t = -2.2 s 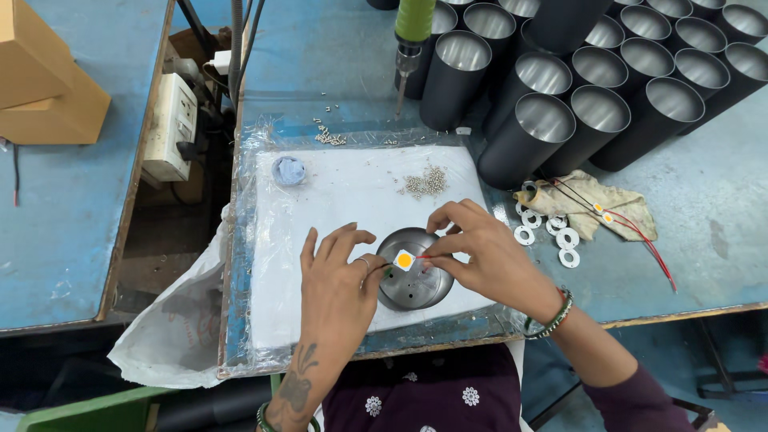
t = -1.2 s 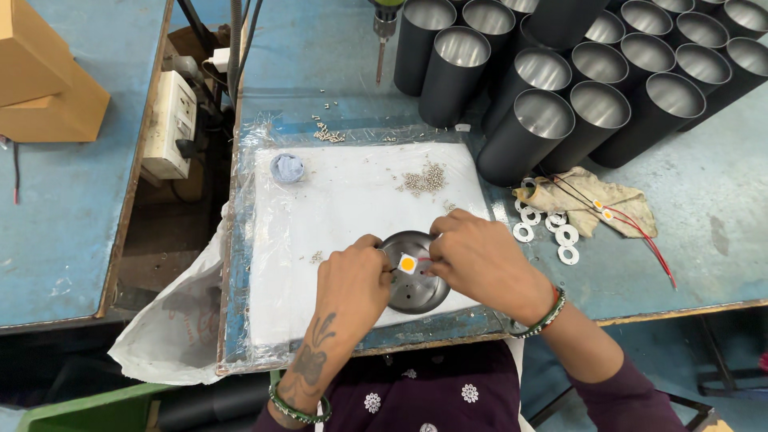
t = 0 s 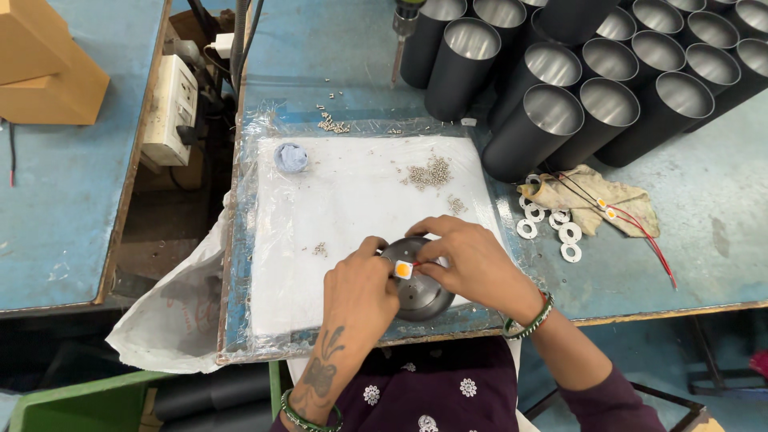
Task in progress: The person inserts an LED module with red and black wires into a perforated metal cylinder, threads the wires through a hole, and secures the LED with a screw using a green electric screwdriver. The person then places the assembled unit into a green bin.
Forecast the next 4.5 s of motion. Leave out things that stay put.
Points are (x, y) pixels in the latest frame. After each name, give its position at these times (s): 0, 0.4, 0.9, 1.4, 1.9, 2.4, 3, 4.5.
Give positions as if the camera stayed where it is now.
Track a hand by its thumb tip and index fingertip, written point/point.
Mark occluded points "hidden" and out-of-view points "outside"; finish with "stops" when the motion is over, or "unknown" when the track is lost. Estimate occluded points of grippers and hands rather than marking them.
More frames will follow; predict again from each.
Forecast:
black perforated metal cylinder: (415, 280) (415, 280) (415, 280) (429, 308) (448, 320) (436, 313) (424, 310) (399, 273)
LED module with red and black wires: (403, 270) (416, 267) (421, 258) (430, 300) (439, 309) (419, 306) (400, 298) hidden
left hand: (383, 281)/(389, 275) (393, 288)/(391, 278) (431, 318)/(381, 211) (458, 368)/(351, 265) (470, 381)/(388, 282) (463, 372)/(400, 277) (455, 355)/(389, 278) (429, 316)/(404, 251)
right hand: (421, 273)/(419, 266) (432, 270)/(432, 267) (448, 269)/(437, 213) (440, 318)/(426, 301) (430, 332)/(414, 312) (429, 332)/(414, 307) (402, 274)/(394, 233) (405, 284)/(410, 276)

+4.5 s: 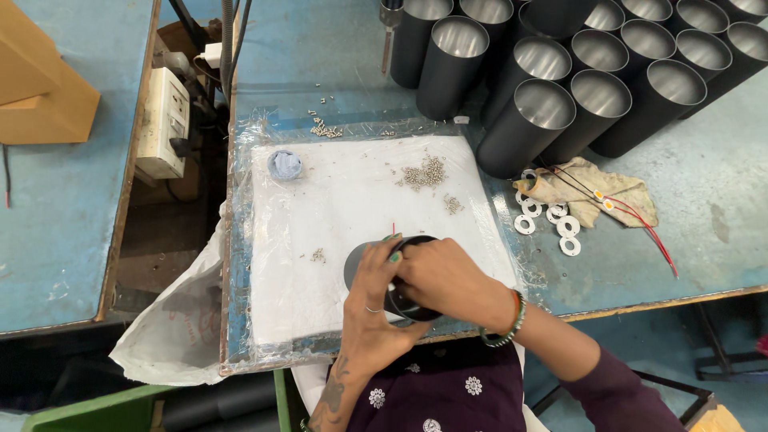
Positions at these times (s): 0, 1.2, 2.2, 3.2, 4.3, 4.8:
black perforated metal cylinder: (396, 276) (396, 275) (396, 276) (394, 274) (414, 266) (421, 269)
left hand: (430, 316)/(400, 253) (424, 310)/(378, 250) (428, 310)/(384, 253) (427, 309)/(378, 246) (438, 301)/(389, 234) (440, 304)/(389, 241)
right hand: (405, 285)/(409, 277) (403, 279)/(394, 275) (409, 282)/(404, 277) (391, 282)/(390, 274) (437, 265)/(429, 260) (427, 278)/(428, 272)

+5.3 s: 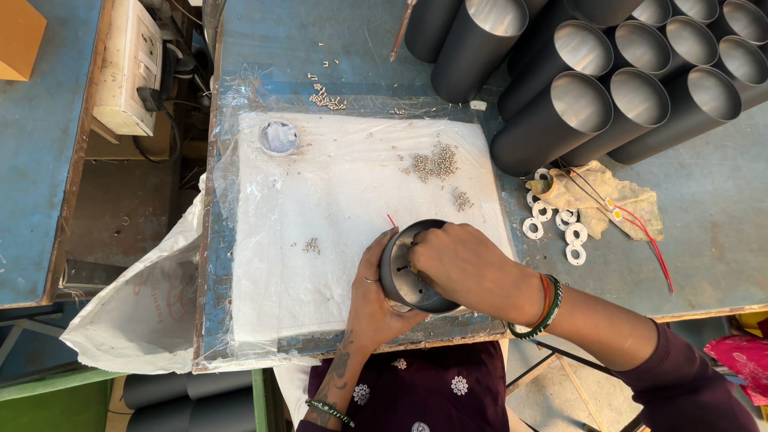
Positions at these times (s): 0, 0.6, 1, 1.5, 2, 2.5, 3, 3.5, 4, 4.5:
black perforated metal cylinder: (420, 268) (422, 269) (413, 269) (405, 268) (404, 268) (421, 266) (424, 265) stops
LED module with red and black wires: (415, 267) (415, 266) (408, 267) (400, 265) (400, 266) (412, 265) (418, 265) (422, 264) (417, 268) (417, 268)
white plastic retaining ring: hidden hidden (525, 228) (501, 236) (481, 252) (472, 258) (417, 264) (421, 264) (417, 264) (411, 273)
left hand: (437, 303)/(390, 232) (432, 302)/(390, 235) (420, 303)/(374, 234) (415, 302)/(367, 237) (413, 304)/(380, 244) (430, 301)/(387, 232) (439, 300)/(393, 231) (440, 302)/(395, 230) (408, 314)/(407, 292) (381, 313)/(383, 304)
right hand: (429, 272)/(436, 271) (475, 225)/(464, 215) (534, 233)/(532, 218) (504, 240)/(506, 234) (481, 268)/(482, 242) (482, 285)/(483, 244) (427, 278)/(434, 269) (427, 282)/(429, 251) (437, 329)/(437, 275) (429, 339)/(431, 283)

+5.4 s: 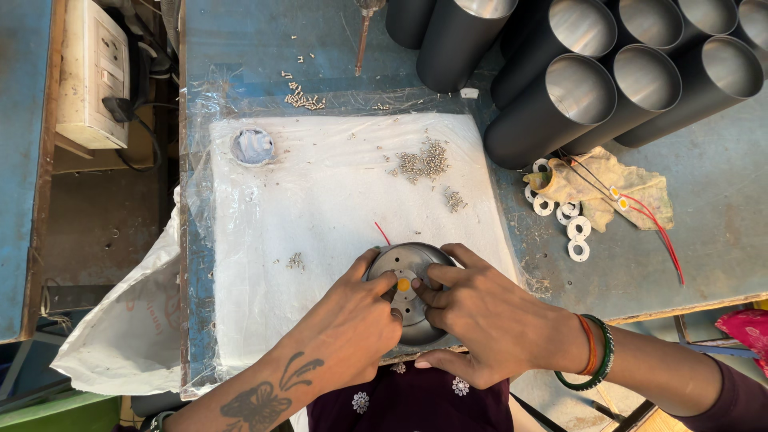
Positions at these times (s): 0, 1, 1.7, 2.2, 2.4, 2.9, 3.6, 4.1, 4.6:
left hand: (361, 337)/(354, 346) (366, 333)/(358, 332) (361, 333)/(348, 327) (374, 333)/(372, 310) (368, 333)/(359, 316) (367, 331)/(357, 327) (358, 320)/(348, 316) (362, 320)/(356, 320) (361, 313)/(352, 312)
right hand: (425, 374)/(446, 323) (429, 350)/(444, 317) (427, 364)/(443, 327) (429, 358)/(447, 324) (430, 358)/(443, 323) (432, 355)/(441, 318) (428, 358)/(447, 321) (426, 365)/(442, 323) (420, 359)/(439, 318)

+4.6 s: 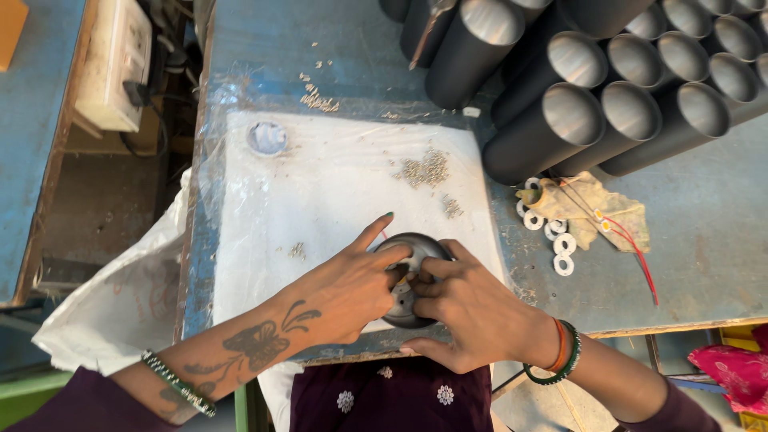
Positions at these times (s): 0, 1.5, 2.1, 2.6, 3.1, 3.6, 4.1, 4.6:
green electric screwdriver: (436, 11) (436, 11) (436, 11) (436, 11) (436, 11) (436, 11) (436, 11) outside
small silver screw: hidden hidden (438, 172) (389, 93) (367, 80) (373, 79) (384, 73) (416, 174)
left hand: (355, 310)/(346, 308) (352, 306)/(339, 294) (357, 299)/(343, 289) (363, 298)/(355, 285) (365, 292)/(355, 282) (363, 292)/(353, 280) (362, 292)/(357, 276) (363, 292)/(367, 272)
right hand: (410, 356)/(431, 319) (436, 177)/(432, 175) (432, 169)/(436, 166) (388, 77)/(387, 61) (362, 76)/(357, 54) (366, 76)/(361, 55) outside outside

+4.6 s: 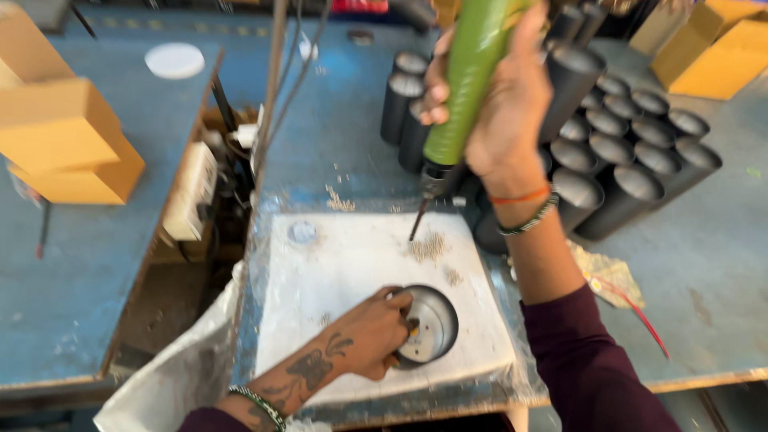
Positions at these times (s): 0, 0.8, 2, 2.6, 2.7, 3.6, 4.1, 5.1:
green electric screwdriver: (472, 72) (568, 230) (569, 218) (551, 209) (554, 204) (553, 200) (548, 169) (480, 139)
small silver screw: (410, 241) (412, 338) (422, 325) (418, 326) (420, 326) hidden hidden hidden
small silver screw: hidden hidden hidden hidden hidden (316, 302) (338, 295) (353, 296)
left hand: (384, 363)/(385, 343) (385, 364)/(377, 365) (380, 340)/(409, 320) (326, 314)/(327, 313) (326, 313)/(327, 312) (320, 302)/(319, 299) (332, 297)/(331, 289) (347, 297)/(346, 297)
right hand: (545, 28)/(452, 64) (614, 273)/(492, 264) (664, 244)/(549, 240) (628, 231)/(530, 227) (635, 227)/(528, 233) (651, 217)/(516, 226) (632, 196)/(506, 209) (529, 174)/(424, 182)

